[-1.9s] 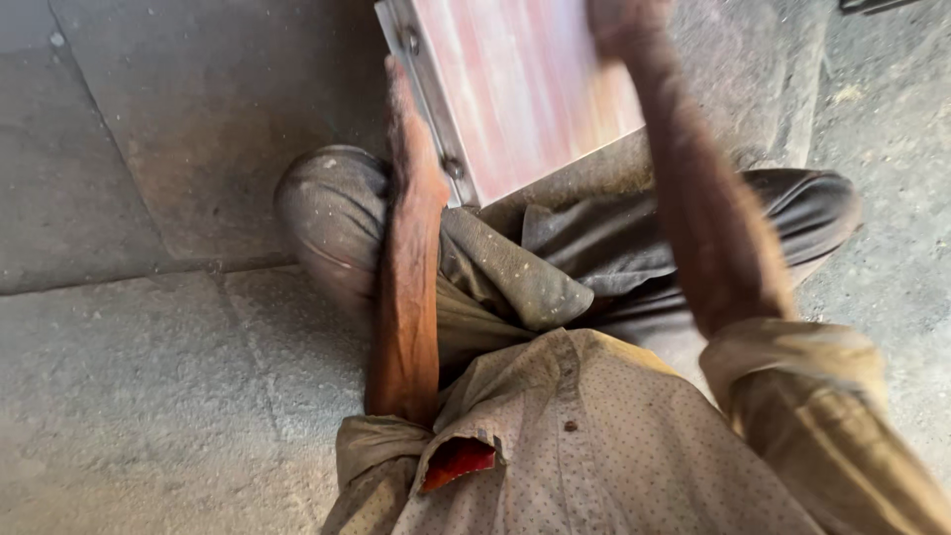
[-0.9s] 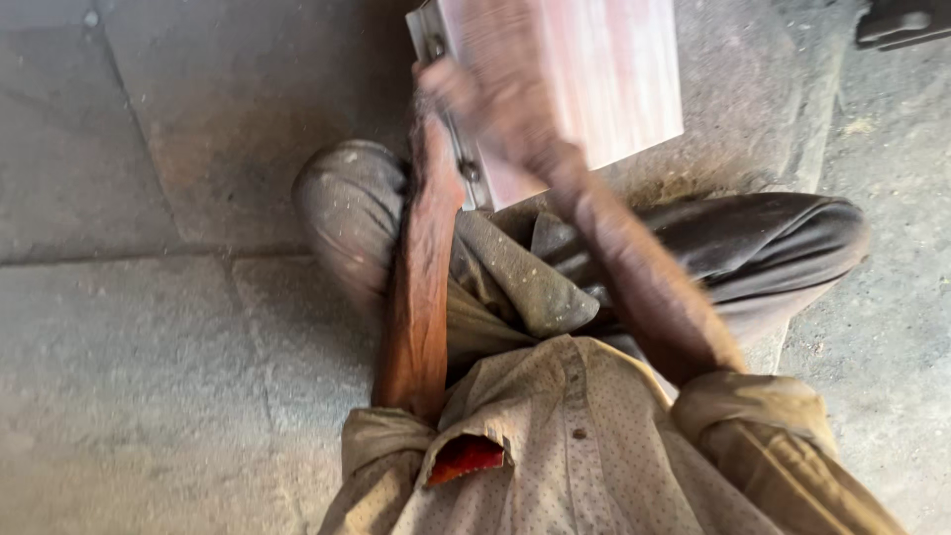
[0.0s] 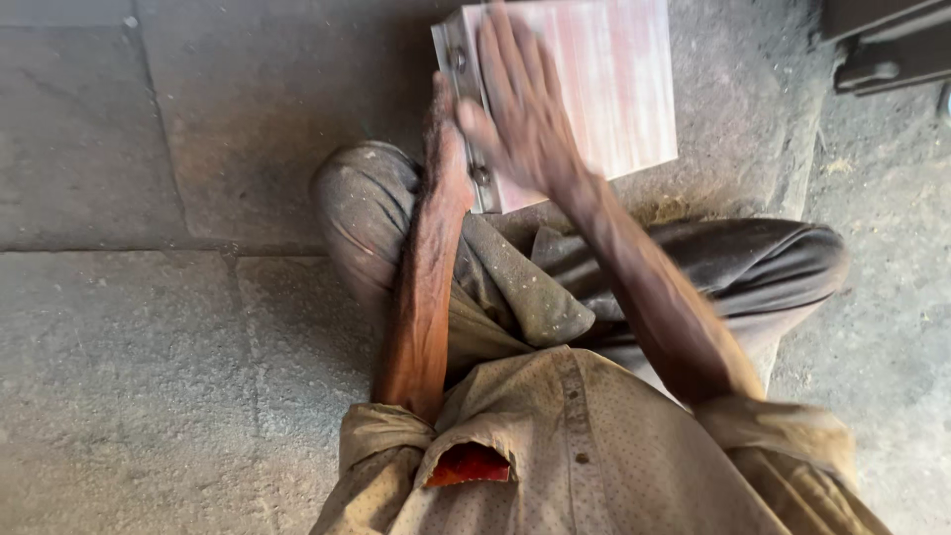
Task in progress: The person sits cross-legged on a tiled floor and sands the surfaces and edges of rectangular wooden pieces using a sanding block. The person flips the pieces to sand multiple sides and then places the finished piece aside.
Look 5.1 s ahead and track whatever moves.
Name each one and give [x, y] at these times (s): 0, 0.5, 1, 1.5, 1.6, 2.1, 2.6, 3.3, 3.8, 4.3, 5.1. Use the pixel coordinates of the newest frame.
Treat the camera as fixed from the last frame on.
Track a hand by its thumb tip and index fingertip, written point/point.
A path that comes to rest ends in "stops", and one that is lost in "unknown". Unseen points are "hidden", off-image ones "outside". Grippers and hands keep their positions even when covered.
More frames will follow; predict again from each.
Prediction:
pink and white rectangular piece with two studs: [572, 97] [571, 100] [581, 95] [561, 98] [560, 96] [557, 99] [559, 98] [550, 111] [546, 103] [554, 99] [577, 111]
left hand: [436, 81]/[470, 77] [435, 89]/[465, 53] [443, 85]/[470, 77] [436, 78]/[462, 78] [433, 79]/[459, 79] [434, 77]/[449, 82] [438, 83]/[441, 84] [428, 92]/[436, 93] [431, 91]/[439, 92] [438, 92]/[439, 94] [445, 100]/[469, 75]
right hand: [468, 124]/[494, 35] [452, 119]/[488, 31] [465, 122]/[510, 36] [496, 152]/[542, 75] [518, 190]/[564, 127] [563, 144]/[614, 99] [590, 93]/[639, 66] [602, 71]/[653, 48] [612, 116]/[640, 108] [640, 120]/[676, 102] [509, 191]/[549, 117]

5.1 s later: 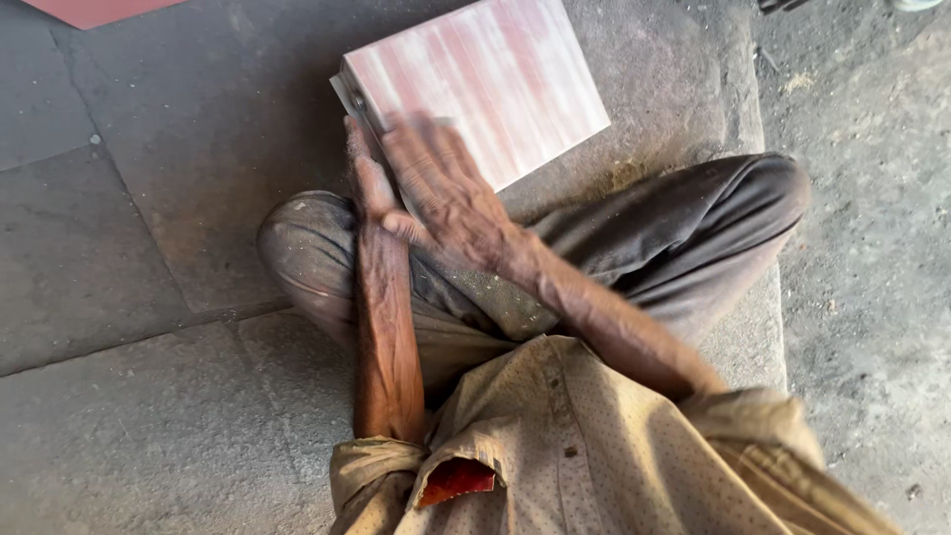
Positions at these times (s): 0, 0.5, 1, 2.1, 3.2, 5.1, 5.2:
pink and white rectangular piece with two studs: [475, 95] [454, 102] [467, 100] [463, 108] [462, 108] [463, 106] [478, 93]
left hand: [340, 119]/[368, 91] [336, 111]/[376, 106] [348, 112]/[375, 119] [341, 118]/[361, 116] [343, 123]/[370, 127] [346, 115]/[359, 127] [340, 114]/[360, 121]
right hand: [416, 186]/[429, 107] [412, 102]/[429, 34] [408, 60]/[429, 1] [512, 66]/[549, 31] [397, 91]/[398, 20] [403, 56]/outside [348, 132]/[336, 58]

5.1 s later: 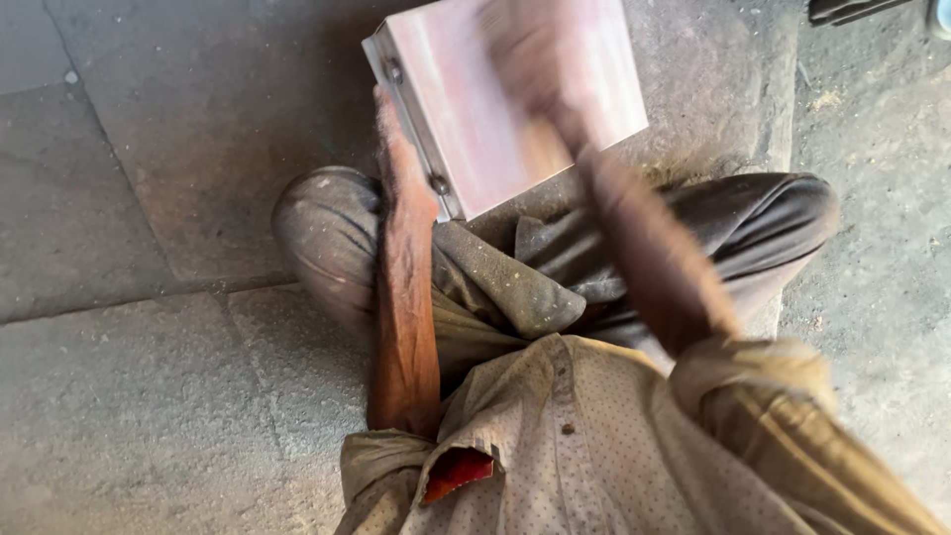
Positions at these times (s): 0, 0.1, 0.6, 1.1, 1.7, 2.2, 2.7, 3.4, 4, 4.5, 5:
pink and white rectangular piece with two studs: [505, 98] [524, 87] [506, 96] [507, 100] [515, 79] [509, 69] [509, 93] [515, 89] [498, 100] [494, 102] [485, 94]
left hand: [380, 97]/[385, 106] [374, 96]/[388, 100] [380, 101]/[381, 92] [375, 97]/[395, 94] [369, 82]/[417, 76] [369, 87]/[411, 70] [372, 98]/[397, 97] [371, 91]/[396, 79] [370, 99]/[382, 94] [356, 97]/[360, 78] [356, 96]/[367, 83]
right hand: [459, 44]/outside [388, 122]/[383, 37] [569, 77]/[620, 42] [557, 62]/[599, 11] [410, 162]/[411, 59] [424, 226]/[427, 122] unknown

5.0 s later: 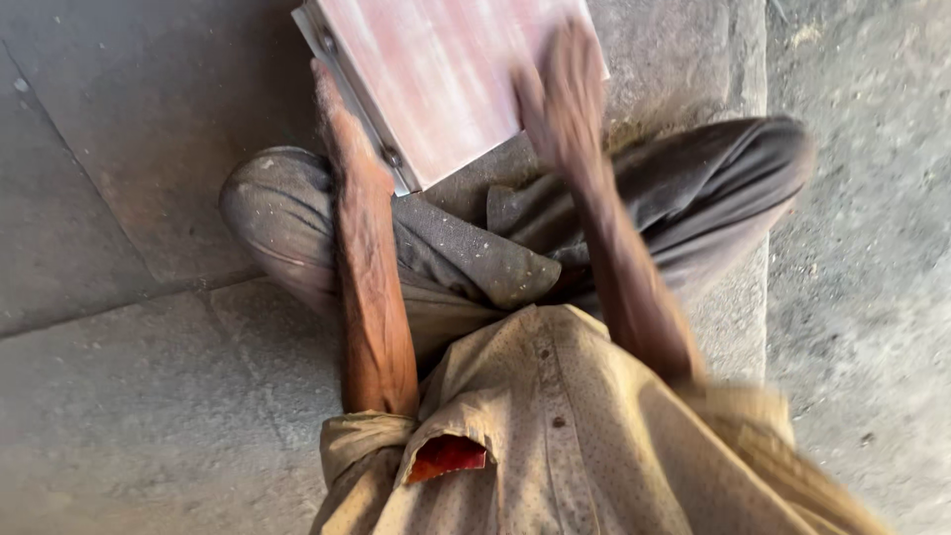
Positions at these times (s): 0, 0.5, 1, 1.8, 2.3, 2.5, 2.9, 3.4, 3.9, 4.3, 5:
pink and white rectangular piece with two studs: [449, 71] [452, 72] [455, 82] [451, 82] [450, 70] [466, 65] [472, 56] [487, 44] [484, 62] [479, 71] [469, 68]
left hand: [318, 78]/[334, 70] [321, 80]/[335, 73] [317, 80]/[328, 71] [316, 80]/[329, 66] [317, 80]/[331, 73] [335, 79]/[349, 80] [340, 77]/[362, 82] [346, 81]/[376, 58] [342, 86]/[369, 58] [337, 95]/[365, 64] [342, 81]/[364, 79]
right hand: [521, 67]/[560, 24] [523, 59]/[571, 13] [534, 122]/[578, 78] [511, 122]/[554, 71] [521, 109]/[550, 49] [476, 73]/[502, 3] [355, 113]/[351, 12] [367, 149]/[359, 46] [358, 145]/[364, 41] [389, 85]/[392, 0] [522, 85]/[557, 29]

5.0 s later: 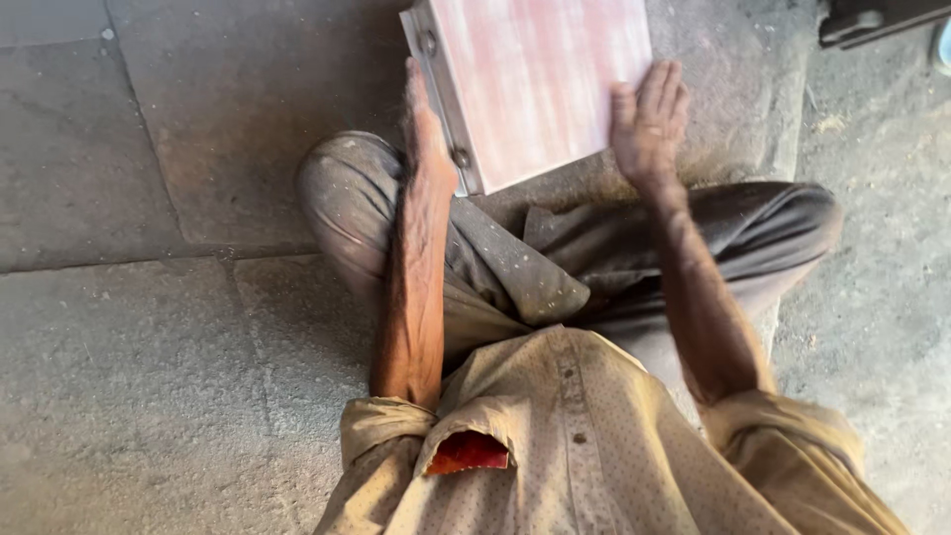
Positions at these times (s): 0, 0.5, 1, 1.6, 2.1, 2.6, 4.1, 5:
pink and white rectangular piece with two studs: [532, 80] [530, 75] [536, 79] [557, 63] [547, 63] [552, 79] [527, 78] [527, 80]
left hand: [413, 74]/[428, 76] [414, 65]/[427, 67] [416, 77]/[429, 74] [414, 70]/[435, 56] [426, 88]/[442, 60] [415, 84]/[445, 72] [402, 70]/[407, 64] [398, 63]/[403, 56]
right hand: [586, 101]/[626, 55] [561, 70]/[578, 38] unknown

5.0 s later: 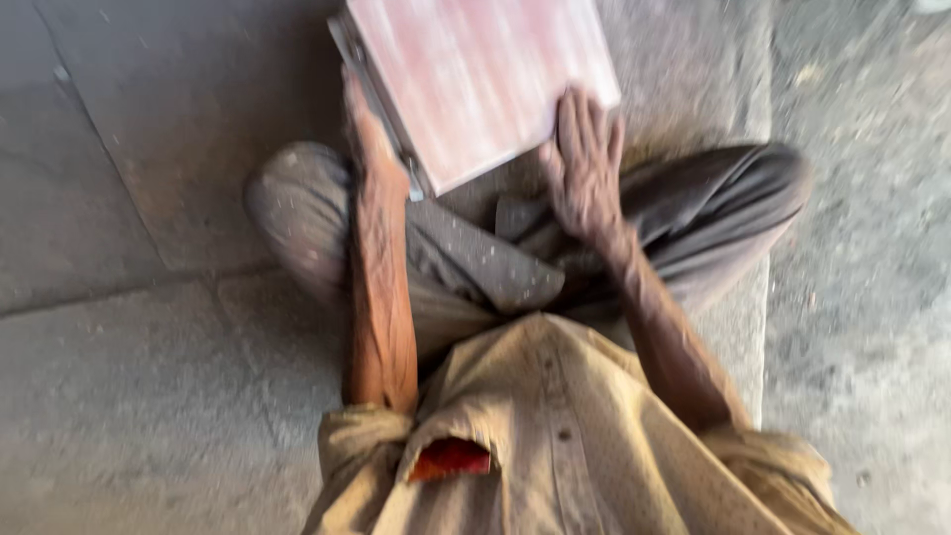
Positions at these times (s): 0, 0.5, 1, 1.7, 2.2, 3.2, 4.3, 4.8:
pink and white rectangular piece with two studs: [478, 80] [470, 80] [486, 73] [478, 66] [488, 65] [467, 42] outside hidden
gray-brown sanding block: hidden hidden hidden hidden hidden [484, 236] [668, 105] [658, 117]
left hand: [345, 83]/[353, 74] [337, 79]/[354, 69] [354, 87]/[372, 81] [339, 74]/[371, 66] [342, 75]/[372, 53] [321, 45]/[361, 27] outside unknown
right hand: [536, 122]/[564, 70] [551, 121]/[576, 75] outside [455, 174]/[466, 97] [385, 184]/[359, 110] [542, 279]/[517, 214] [677, 130]/[695, 61] [679, 129]/[685, 71]

